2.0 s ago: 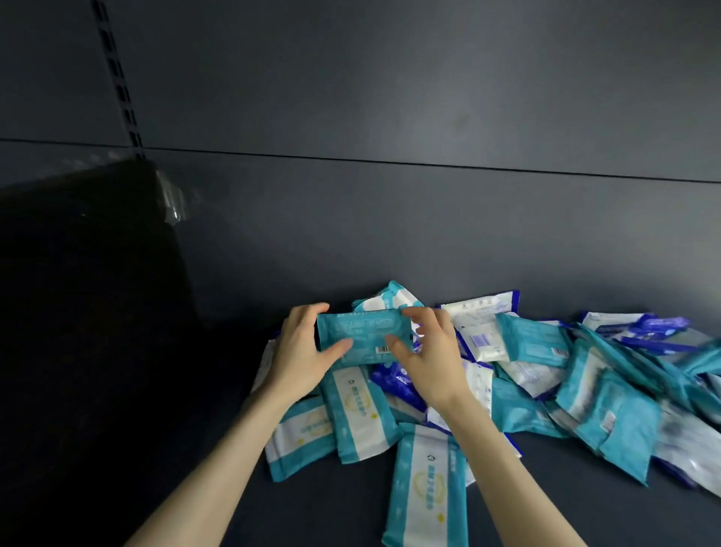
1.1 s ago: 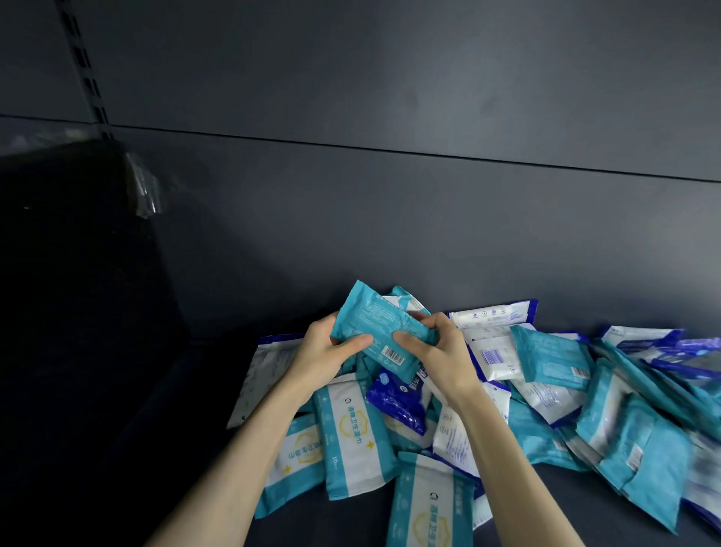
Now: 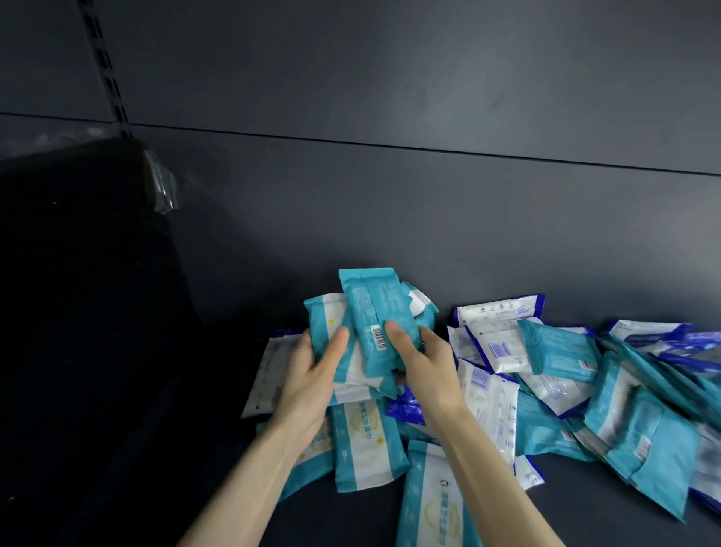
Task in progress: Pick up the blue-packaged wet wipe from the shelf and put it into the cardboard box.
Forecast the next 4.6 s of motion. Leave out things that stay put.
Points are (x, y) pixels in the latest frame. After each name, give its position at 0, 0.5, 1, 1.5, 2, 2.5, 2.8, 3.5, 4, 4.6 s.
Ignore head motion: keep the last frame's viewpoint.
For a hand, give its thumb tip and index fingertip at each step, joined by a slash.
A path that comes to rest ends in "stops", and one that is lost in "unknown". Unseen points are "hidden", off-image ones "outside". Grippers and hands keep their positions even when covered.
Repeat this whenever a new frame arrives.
teal wet wipe packs, barcode side up: (377, 318) (415, 380) (416, 380) outside hidden hidden hidden outside outside hidden
teal wet wipe packs with white stripe: (340, 341) (348, 412) (344, 411) outside hidden hidden hidden outside outside outside
left hand: (349, 329)/(351, 320) (358, 396)/(325, 395) (348, 390)/(342, 374) outside/(441, 531) unknown
right hand: (388, 322)/(385, 328) (425, 381)/(435, 364) (424, 386)/(435, 362) outside unknown

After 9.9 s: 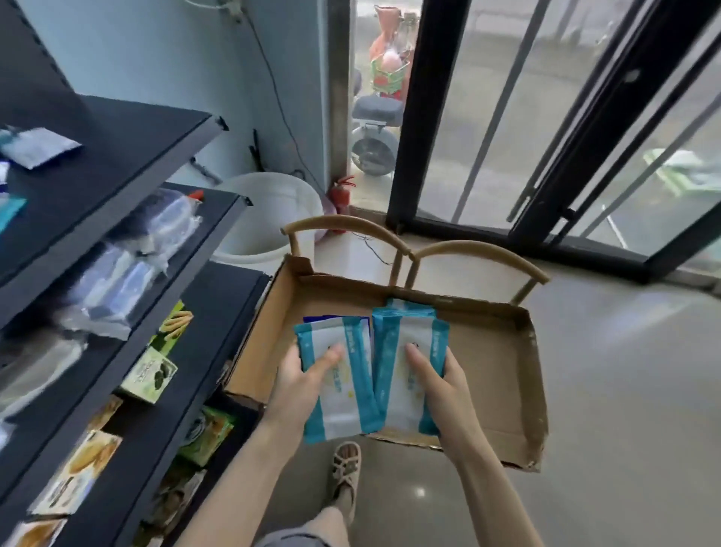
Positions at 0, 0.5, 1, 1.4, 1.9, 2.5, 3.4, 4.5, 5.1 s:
teal wet wipe packs with white stripe: (339, 378) (405, 320) (392, 352) stops
teal wet wipe packs with white stripe: (408, 372) (445, 322) (420, 354) stops
left hand: (341, 347)/(336, 337) (408, 307)/(400, 305) (392, 341)/(385, 338) (390, 348)/(379, 344) (393, 330)/(385, 323) (263, 384)/(243, 373) unknown
right hand: (406, 347)/(404, 340) (442, 301)/(445, 306) (417, 341)/(420, 340) (413, 352)/(428, 348) (419, 329)/(423, 325) (286, 359)/(282, 346) unknown

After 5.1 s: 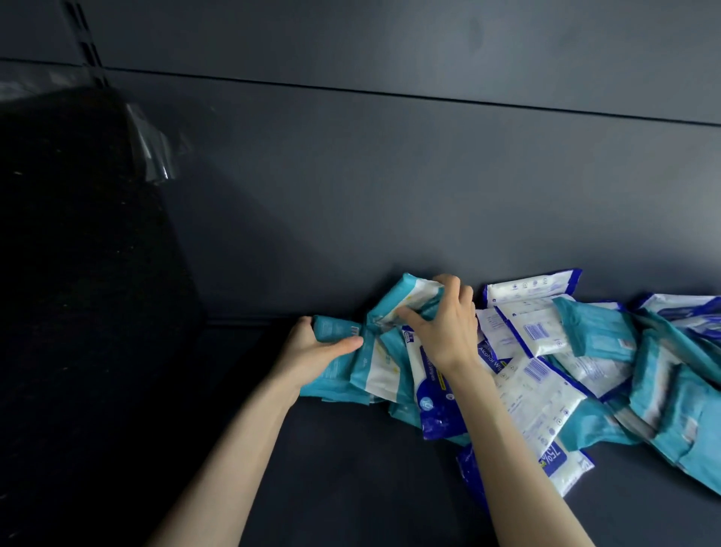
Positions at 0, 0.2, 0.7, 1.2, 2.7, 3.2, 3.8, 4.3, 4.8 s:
teal wet wipe packs, barcode side up: (336, 359) (335, 362) (298, 355) (346, 381) hidden hidden outside outside outside
teal wet wipe packs with white stripe: (406, 301) (394, 307) (411, 331) (401, 369) hidden hidden outside outside outside
left hand: (364, 336)/(341, 323) (359, 344)/(349, 335) (319, 328)/(312, 327) (367, 352)/(364, 341) unknown
right hand: (398, 308)/(431, 285) (392, 308)/(414, 299) (409, 295)/(414, 309) (396, 326)/(406, 345) unknown

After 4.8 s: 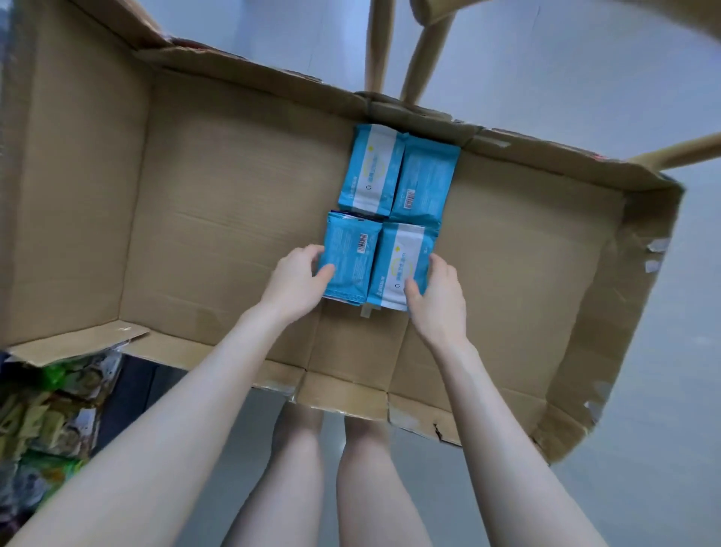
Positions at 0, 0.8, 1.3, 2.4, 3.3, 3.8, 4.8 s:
left hand: (330, 260)/(326, 245) outside unknown

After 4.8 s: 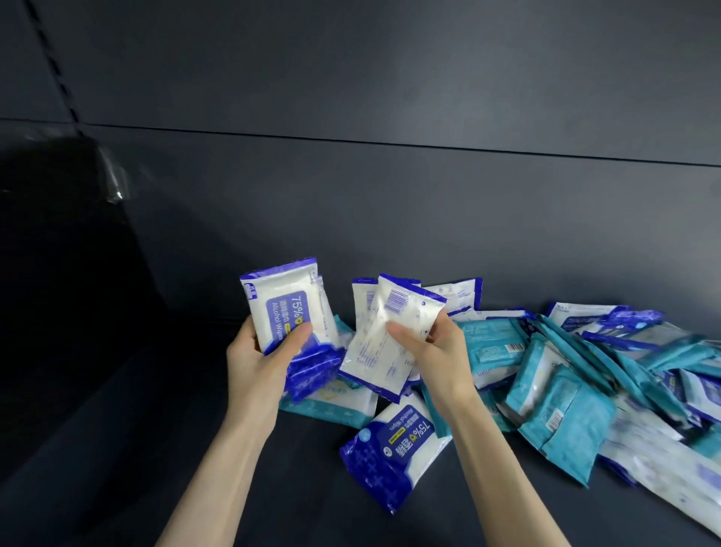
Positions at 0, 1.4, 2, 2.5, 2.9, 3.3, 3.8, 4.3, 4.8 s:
blue and white alcohol wipe packs: (292, 325) hidden hidden outside outside outside outside hidden hidden
white wipe packs with blue edges: (392, 335) hidden hidden outside outside outside outside hidden hidden

